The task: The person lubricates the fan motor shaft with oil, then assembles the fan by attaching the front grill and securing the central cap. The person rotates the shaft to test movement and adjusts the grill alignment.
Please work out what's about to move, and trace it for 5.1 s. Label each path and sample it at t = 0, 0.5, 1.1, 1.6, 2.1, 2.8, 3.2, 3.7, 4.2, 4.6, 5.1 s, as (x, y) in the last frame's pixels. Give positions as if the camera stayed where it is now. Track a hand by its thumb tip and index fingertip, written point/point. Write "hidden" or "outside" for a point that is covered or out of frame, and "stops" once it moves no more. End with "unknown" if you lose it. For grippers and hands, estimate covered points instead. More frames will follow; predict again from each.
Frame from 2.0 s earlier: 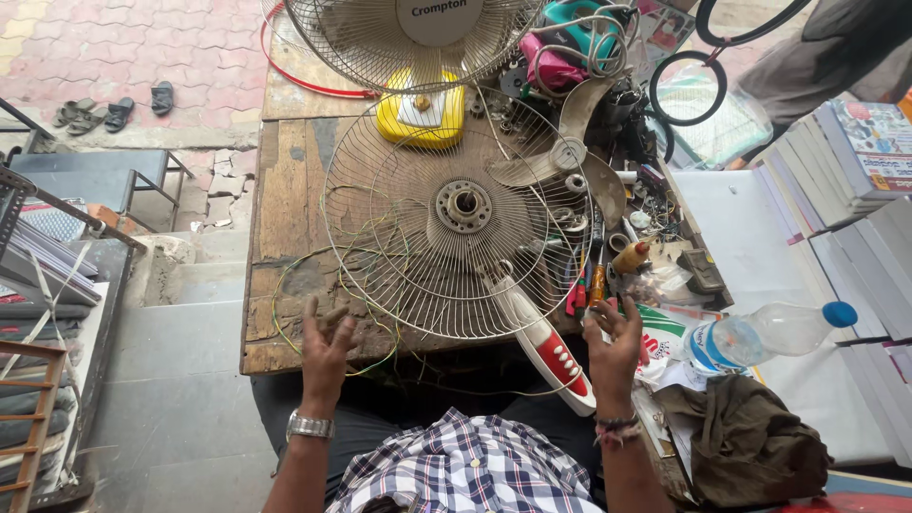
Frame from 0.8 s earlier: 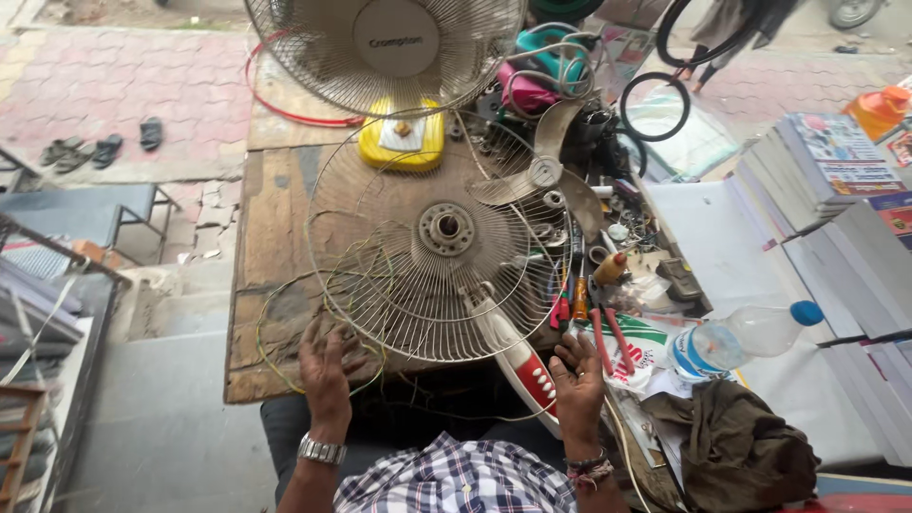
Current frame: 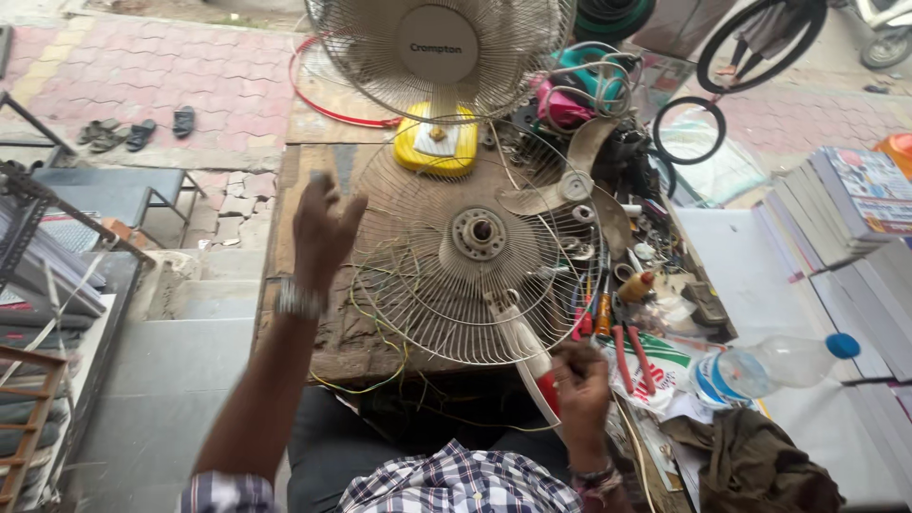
partly disassembled fan with wire grill and red-white base: (479, 235) (479, 235) (470, 242) (470, 243) (470, 243) (445, 267) (449, 267) (475, 249) (472, 249) (471, 247) (464, 251)
left hand: (368, 190)/(330, 164) (391, 161)/(386, 180) (387, 185)/(374, 183) (395, 174)/(398, 167) (417, 157)/(399, 112) (447, 127)/(437, 131) (458, 133)/(433, 135) (389, 220)/(355, 168) (360, 286)/(350, 256) (360, 289)/(343, 251) (343, 270)/(343, 260)
right hand: (555, 362)/(573, 341) (551, 334)/(557, 315) (544, 336)/(546, 319) (544, 342)/(552, 322) (552, 329)/(559, 304) (536, 348)/(549, 315) (538, 349)/(549, 313) (562, 334)/(566, 306) (579, 314)/(580, 299) (560, 298)/(560, 286) (562, 309)/(559, 298)

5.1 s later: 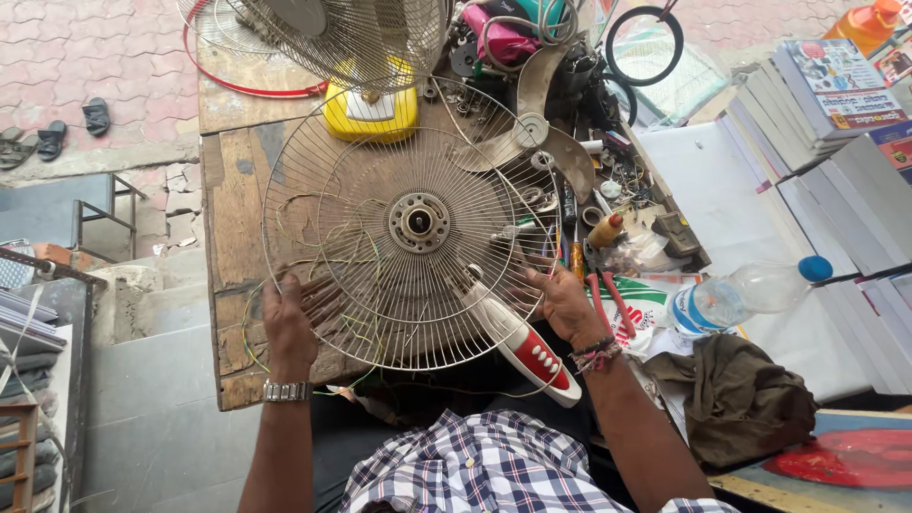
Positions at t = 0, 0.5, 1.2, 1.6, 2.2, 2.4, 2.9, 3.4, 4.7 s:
partly disassembled fan with wire grill and red-white base: (419, 224) (448, 217) (435, 226) (426, 224) (423, 224) stops
left hand: (287, 272)/(288, 258) (351, 266)/(324, 247) (356, 326)/(342, 295) (347, 326)/(332, 293) (362, 328)/(350, 299) (361, 330)/(348, 298) (362, 332)/(345, 303) (367, 336)/(333, 301) (372, 342)/(360, 304)
right hand: (530, 269)/(527, 255) (548, 260)/(546, 248) (550, 288)/(548, 271) (555, 272)/(554, 252) (555, 270)/(558, 246) (552, 269)/(556, 245) (549, 270)/(549, 246) (440, 243)/(436, 176) (421, 246)/(400, 184)

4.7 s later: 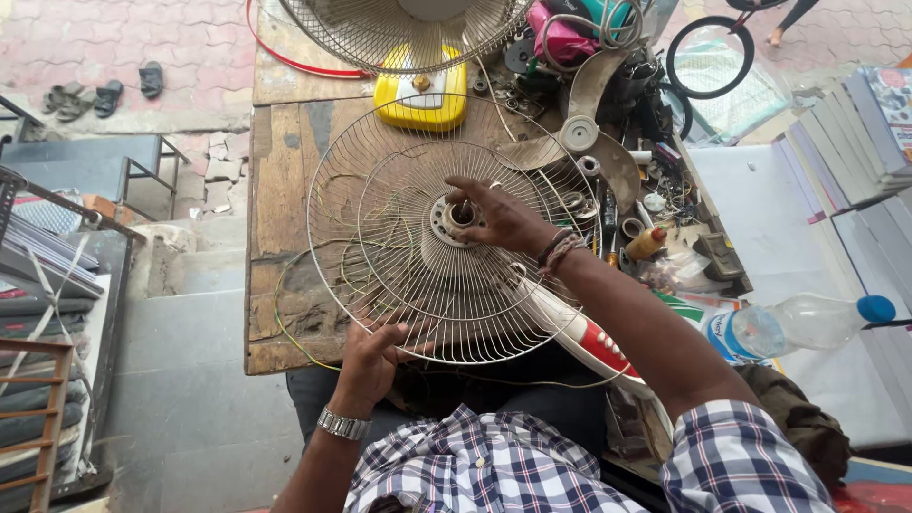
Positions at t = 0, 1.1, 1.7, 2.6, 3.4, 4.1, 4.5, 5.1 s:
left hand: (402, 329)/(393, 290) (396, 328)/(384, 294) (399, 329)/(389, 296) (394, 334)/(382, 295) (396, 328)/(385, 289) (394, 332)/(378, 289) (387, 332)/(377, 286) (398, 310)/(391, 273)
right hand: (458, 240)/(446, 175) (463, 240)/(448, 178) (446, 236)/(466, 199) (461, 242)/(458, 194) (464, 243)/(446, 178) (462, 247)/(469, 205) (475, 244)/(481, 180) (592, 264)/(617, 219)

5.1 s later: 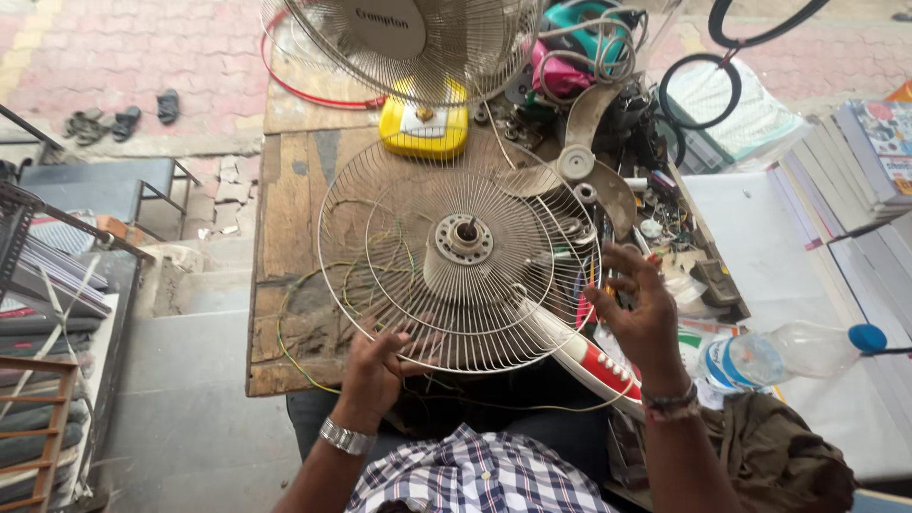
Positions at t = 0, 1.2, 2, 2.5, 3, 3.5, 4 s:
partly disassembled fan with wire grill and red-white base: (462, 241) (437, 262) (417, 258) stops
left hand: (399, 335)/(394, 298) (373, 374)/(366, 335) (323, 355)/(319, 333) (299, 352)/(278, 331) (267, 364)/(271, 367) (260, 367)/(212, 360) (239, 359)/(168, 365)
right hand: (587, 291)/(610, 249) (564, 309)/(559, 293) (559, 309)/(554, 290) (568, 329)/(570, 307) (595, 327)/(599, 325) (580, 334)/(581, 324) (710, 325)/(758, 275)

